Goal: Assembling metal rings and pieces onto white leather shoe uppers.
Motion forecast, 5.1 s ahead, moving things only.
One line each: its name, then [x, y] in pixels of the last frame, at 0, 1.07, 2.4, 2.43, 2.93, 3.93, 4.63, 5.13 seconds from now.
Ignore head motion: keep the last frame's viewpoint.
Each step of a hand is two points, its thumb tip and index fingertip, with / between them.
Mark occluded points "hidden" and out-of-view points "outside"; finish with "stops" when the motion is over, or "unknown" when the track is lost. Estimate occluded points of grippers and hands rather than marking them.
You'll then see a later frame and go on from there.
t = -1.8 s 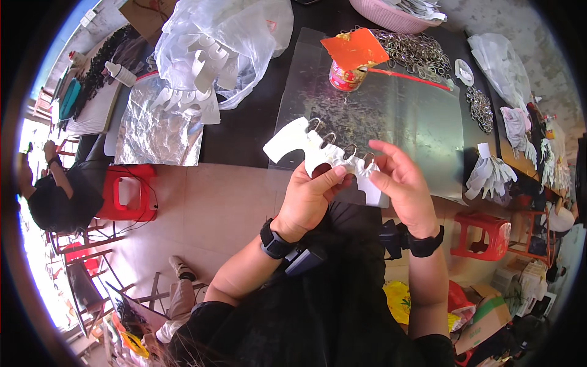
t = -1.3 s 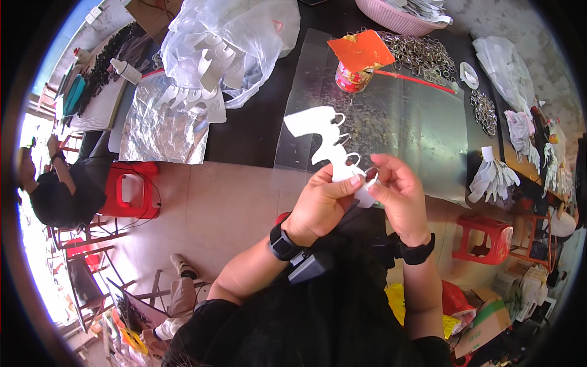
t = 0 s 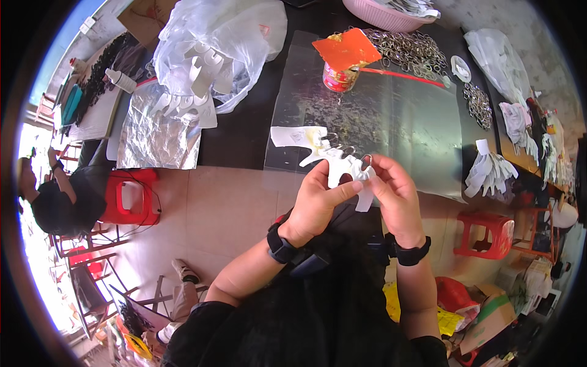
white leather upper with metal rings: [334, 158] [357, 160] [378, 146] [375, 147] [350, 145] [341, 140] [345, 150] [346, 149]
left hand: [358, 183]/[353, 161] [378, 188]/[369, 162] [350, 133]/[345, 126] [345, 138]/[341, 132] [331, 150]/[330, 139] [335, 146]/[331, 140] [335, 150]/[334, 143] [333, 149]/[337, 143]
right hand: [370, 177]/[367, 157] [395, 183]/[391, 163] [384, 160]/[379, 121] [384, 160]/[377, 121] [366, 152]/[357, 138] [348, 141]/[347, 138] stops

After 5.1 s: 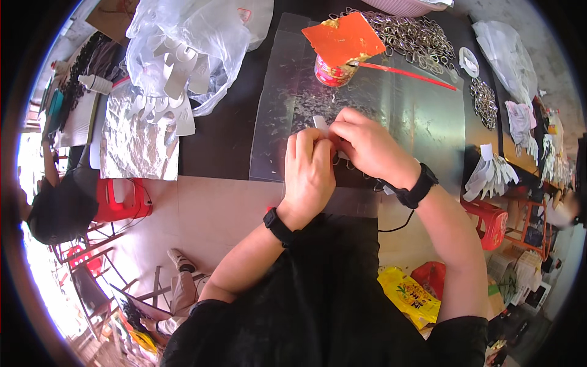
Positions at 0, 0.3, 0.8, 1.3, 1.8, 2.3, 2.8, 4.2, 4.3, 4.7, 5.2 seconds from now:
white leather upper with metal rings: [339, 152] [338, 148] [344, 156] [344, 157] [350, 156] [349, 158] [364, 167] [363, 169] [362, 168] [362, 166] [361, 160]
left hand: [326, 151]/[330, 147] [327, 150]/[330, 148] [326, 148]/[316, 137] [327, 150]/[317, 139] [331, 149]/[321, 131] [331, 148]/[322, 129] [328, 147]/[323, 125] [326, 142]/[318, 124] [325, 142]/[317, 123] [323, 142]/[316, 123] [323, 146]/[325, 138]
right hand: [339, 145]/[338, 139] [338, 142]/[336, 131] [336, 139]/[314, 122] [339, 143]/[314, 129] [344, 143]/[318, 122] [343, 144]/[315, 121] [343, 143]/[313, 118] [335, 137]/[330, 123] [334, 138]/[328, 122] [333, 137]/[324, 115] [331, 134]/[330, 104]

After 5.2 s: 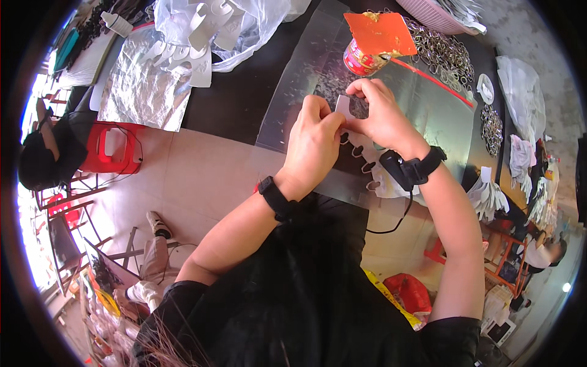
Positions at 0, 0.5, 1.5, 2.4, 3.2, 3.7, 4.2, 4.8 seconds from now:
white leather upper with metal rings: [369, 151] [368, 151] [354, 145] [353, 140] [356, 139] [354, 139] [361, 145] [379, 163]
left hand: [335, 129]/[340, 121] [332, 133]/[342, 124] [335, 132]/[340, 124] [336, 129]/[339, 121] [336, 130]/[340, 122] [332, 130]/[335, 121] [338, 124]/[335, 116] [357, 149]/[355, 138]
right hand: [344, 120]/[350, 92] [352, 121]/[354, 92] [357, 131]/[348, 109] [365, 142]/[347, 114] [359, 149]/[355, 115] [356, 154]/[353, 123] [356, 161]/[359, 121] [387, 163]/[385, 129]

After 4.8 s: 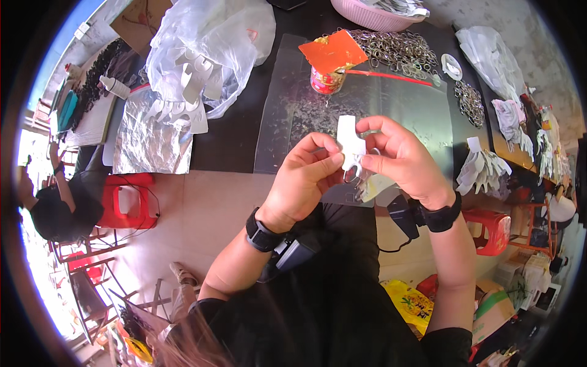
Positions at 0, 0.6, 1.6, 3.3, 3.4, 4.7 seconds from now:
white leather upper with metal rings: [356, 161] [372, 175] [368, 186] [337, 156] [336, 156] [333, 151]
left hand: [334, 154]/[330, 146] [343, 159]/[354, 149] [342, 166]/[338, 162] [346, 163]/[330, 152] [346, 163]/[329, 152] [332, 154]/[324, 142]
right hand: [362, 158]/[354, 131] [376, 137]/[363, 117] [358, 161]/[357, 159] [351, 147]/[356, 147] [351, 147]/[355, 147] [344, 145]/[351, 149]

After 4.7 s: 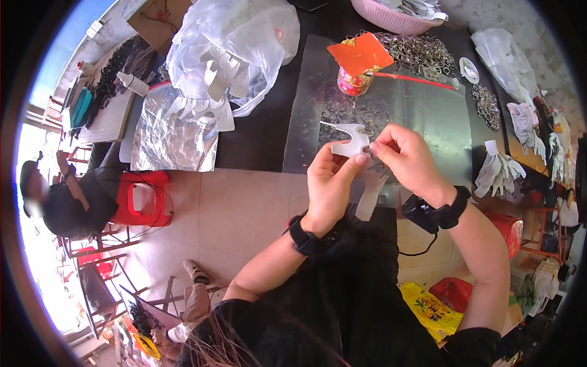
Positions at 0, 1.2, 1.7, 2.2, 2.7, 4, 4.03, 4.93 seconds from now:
white leather upper with metal rings: [361, 151] [364, 158] [356, 159] [357, 161] [359, 157] [516, 170] [515, 168] [495, 153]
left hand: [361, 154]/[352, 142] [365, 166]/[361, 161] [357, 156]/[359, 155] [365, 167]/[365, 150] [370, 160]/[361, 147] [503, 167]/[496, 163] [503, 160]/[497, 160] [301, 167]/[295, 158]
right hand: [371, 145]/[378, 149] [383, 151]/[378, 151] [375, 150]/[376, 150] [378, 145]/[373, 140] [384, 152]/[383, 149] [521, 177]/[517, 176] [522, 174]/[518, 172] [483, 206]/[479, 190]

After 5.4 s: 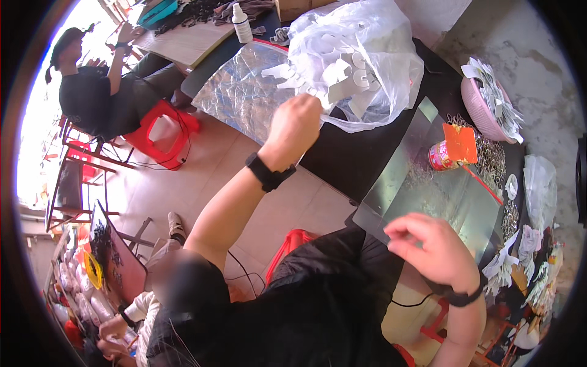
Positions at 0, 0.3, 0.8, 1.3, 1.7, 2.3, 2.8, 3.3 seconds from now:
plain white notched leather piece: [295, 81] [306, 82] [432, 187] stops
plain white notched leather piece: hidden hidden [359, 75] [344, 72] [347, 60] [440, 232] [408, 230] [408, 230]
plain white notched leather piece: hidden hidden hidden [351, 80] [352, 67] [460, 242] [425, 215] [416, 218]
left hand: [316, 114]/[318, 106] [250, 64]/[271, 65] [372, 121]/[366, 113] [340, 100]/[341, 71] [327, 56]/[323, 38] [413, 194]/[422, 214] [403, 202]/[414, 184] [386, 190]/[387, 171]
right hand: [392, 247]/[392, 234] [348, 170]/[364, 140] [452, 213]/[445, 206] [444, 228]/[453, 215] [423, 239]/[427, 225] [471, 245]/[457, 224] [439, 240]/[441, 234] [442, 252]/[461, 235]

